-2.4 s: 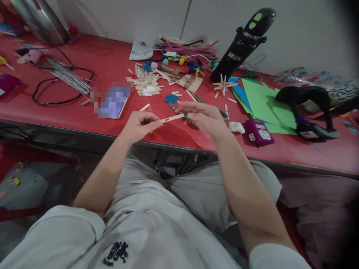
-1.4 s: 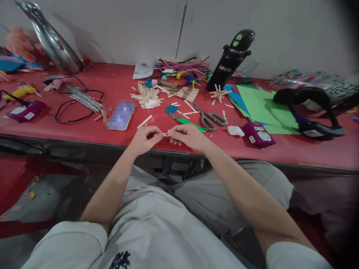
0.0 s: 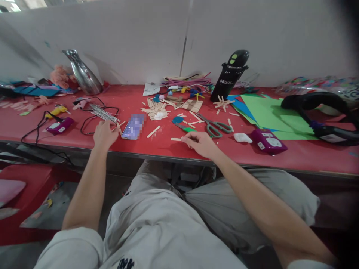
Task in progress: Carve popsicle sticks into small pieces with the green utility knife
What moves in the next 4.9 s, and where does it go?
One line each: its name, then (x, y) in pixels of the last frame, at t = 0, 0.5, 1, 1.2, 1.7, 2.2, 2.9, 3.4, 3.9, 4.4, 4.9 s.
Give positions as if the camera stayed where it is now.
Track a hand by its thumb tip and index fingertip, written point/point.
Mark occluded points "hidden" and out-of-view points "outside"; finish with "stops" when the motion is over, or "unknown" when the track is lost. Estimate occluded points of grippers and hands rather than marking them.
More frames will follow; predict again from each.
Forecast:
slotted popsicle stick: (179, 140) (179, 140) (181, 138) (180, 138) (184, 138) (187, 137) (184, 128) (180, 127) (179, 128) (177, 131) (176, 133)
notched popsicle stick: (120, 126) (119, 124) (139, 116) (165, 115) (180, 124) (179, 123) (181, 121) (184, 124) (185, 127) (181, 129) (180, 130)
popsicle stick with small hole: (119, 128) (119, 127) (139, 119) (166, 122) (179, 130) (174, 140) stops
left hand: (118, 128)/(115, 127) (116, 127)/(113, 128) (133, 118)/(131, 120) (161, 120)/(157, 123) (175, 128)/(171, 130) (174, 129)/(170, 125) (175, 130)/(173, 126) (177, 133)/(176, 128) (179, 133)/(178, 132) (178, 129)/(178, 135) (178, 132)/(174, 135)
right hand: (180, 138)/(183, 144) (181, 138)/(184, 144) (182, 138)/(181, 138) (182, 135)/(181, 138) (177, 138)/(179, 141) (189, 134)/(187, 138) (187, 129)/(185, 128) (183, 131)/(182, 129) (183, 131)/(184, 126) (181, 134)/(181, 129) (181, 134)/(181, 130)

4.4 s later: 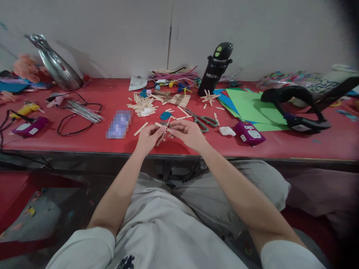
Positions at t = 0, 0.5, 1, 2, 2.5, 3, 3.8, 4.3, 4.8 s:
slotted popsicle stick: (165, 128) (164, 131) (162, 126) (131, 121) (150, 127) (153, 125) (157, 125) stops
notched popsicle stick: (167, 127) (165, 128) (160, 125) (130, 121) (150, 125) (153, 123) (156, 124) stops
carved popsicle stick: (183, 117) (183, 117) (183, 117) (183, 117) (183, 119) (175, 112) (163, 128) stops
left hand: (166, 126)/(166, 132) (165, 130)/(162, 132) (161, 125)/(160, 128) (130, 120)/(129, 121) (151, 126)/(151, 129) (154, 125)/(155, 126) (158, 129)/(157, 127) (160, 131)/(157, 125) (157, 133)/(157, 125)
right hand: (169, 131)/(169, 126) (169, 132)/(169, 127) (178, 119)/(178, 126) (195, 120)/(191, 120) (188, 120)/(186, 120) (181, 116)/(182, 116) (170, 129)/(170, 131) stops

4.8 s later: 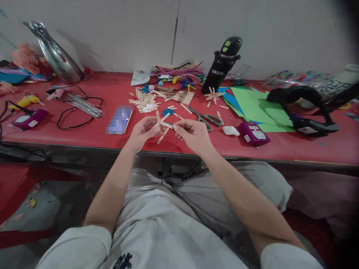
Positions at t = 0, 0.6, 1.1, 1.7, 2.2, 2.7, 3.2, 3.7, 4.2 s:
slotted popsicle stick: (160, 122) (163, 125) (163, 125) (163, 125) (165, 127) (164, 130) stops
notched popsicle stick: (159, 120) (162, 123) (162, 124) (162, 123) (164, 126) stops
carved popsicle stick: (168, 126) (168, 126) (168, 127) (167, 127) (166, 128) (164, 130) (163, 131) stops
left hand: (160, 129)/(159, 121) (164, 139)/(163, 124) (164, 140)/(163, 124) (164, 139)/(163, 124) (164, 142)/(163, 125) (164, 136)/(166, 126) (163, 135)/(160, 130) (159, 137)/(159, 131) (163, 133)/(160, 129)
right hand: (173, 127)/(173, 128) (171, 127)/(171, 129) (171, 128)/(169, 123) (170, 126)/(170, 126) (169, 129)/(169, 128) (169, 130)/(169, 130) (168, 133)/(168, 132) stops

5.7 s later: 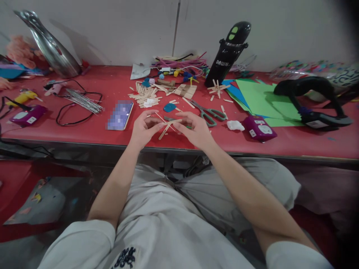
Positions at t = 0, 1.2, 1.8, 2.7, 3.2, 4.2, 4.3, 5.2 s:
left hand: (165, 126)/(158, 113) (166, 125)/(163, 125) (164, 124)/(163, 124) (163, 122)/(164, 123) (163, 121)/(163, 125) (163, 125)/(165, 122) (164, 126)/(166, 123) (160, 120)/(160, 119)
right hand: (174, 124)/(174, 119) (175, 127)/(173, 117) (170, 131)/(165, 124) (172, 125)/(169, 122) (171, 123)/(171, 120) (170, 127)/(172, 123) (170, 127)/(171, 125) (173, 123)/(174, 129)

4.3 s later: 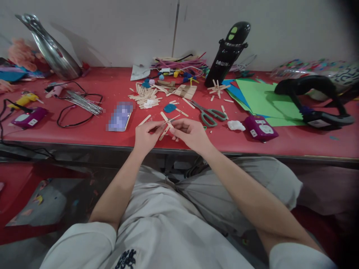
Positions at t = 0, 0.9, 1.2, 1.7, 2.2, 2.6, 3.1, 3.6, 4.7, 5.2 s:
slotted popsicle stick: (169, 123) (166, 119) (167, 119) (165, 119) (169, 124) (169, 119) (167, 118) (167, 119) (169, 121) (213, 89)
notched popsicle stick: (169, 123) (166, 119) (167, 119) (165, 119) (169, 124) (169, 119) (167, 117) (167, 118) (169, 120) (213, 89)
carved popsicle stick: (169, 123) (166, 119) (167, 119) (166, 120) (169, 124) (168, 118) (167, 119) (167, 119) (170, 121) (213, 89)
left hand: (165, 126)/(166, 124) (160, 121)/(160, 119) (162, 123)/(163, 122) (159, 123)/(161, 123) (166, 127)/(168, 125) (172, 130)/(162, 127) (163, 124)/(163, 127) (161, 123)/(161, 130) (165, 125)/(164, 131) (164, 124)/(167, 122)
right hand: (170, 128)/(171, 126) (173, 123)/(175, 130) (172, 125)/(175, 133) (169, 129)/(175, 138) (175, 123)/(175, 126) (180, 115)/(180, 123) (172, 127)/(176, 135) (177, 123)/(175, 125) (176, 130)/(176, 134) (213, 100)/(213, 107)

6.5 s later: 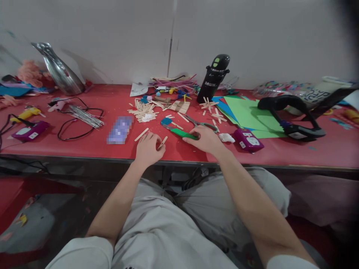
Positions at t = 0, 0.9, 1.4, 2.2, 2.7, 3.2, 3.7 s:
popsicle stick with small hole: (162, 143) (166, 143) (167, 141) (168, 135) (168, 135) (166, 134) (160, 129)
carved popsicle stick: (177, 125) (177, 125) (177, 125) (177, 125) (177, 125) (176, 125) (175, 131)
left hand: (162, 145)/(161, 144) (162, 142)/(161, 144) (163, 143)/(163, 140) (163, 138)/(162, 144) (163, 139)/(162, 145) (162, 138)/(161, 145) (157, 135)/(159, 139)
right hand: (184, 138)/(190, 137) (170, 143)/(170, 146) (173, 141)/(173, 144) (184, 125)/(182, 126) (180, 127)/(183, 130) (183, 127)/(184, 129) (182, 136)/(180, 135)

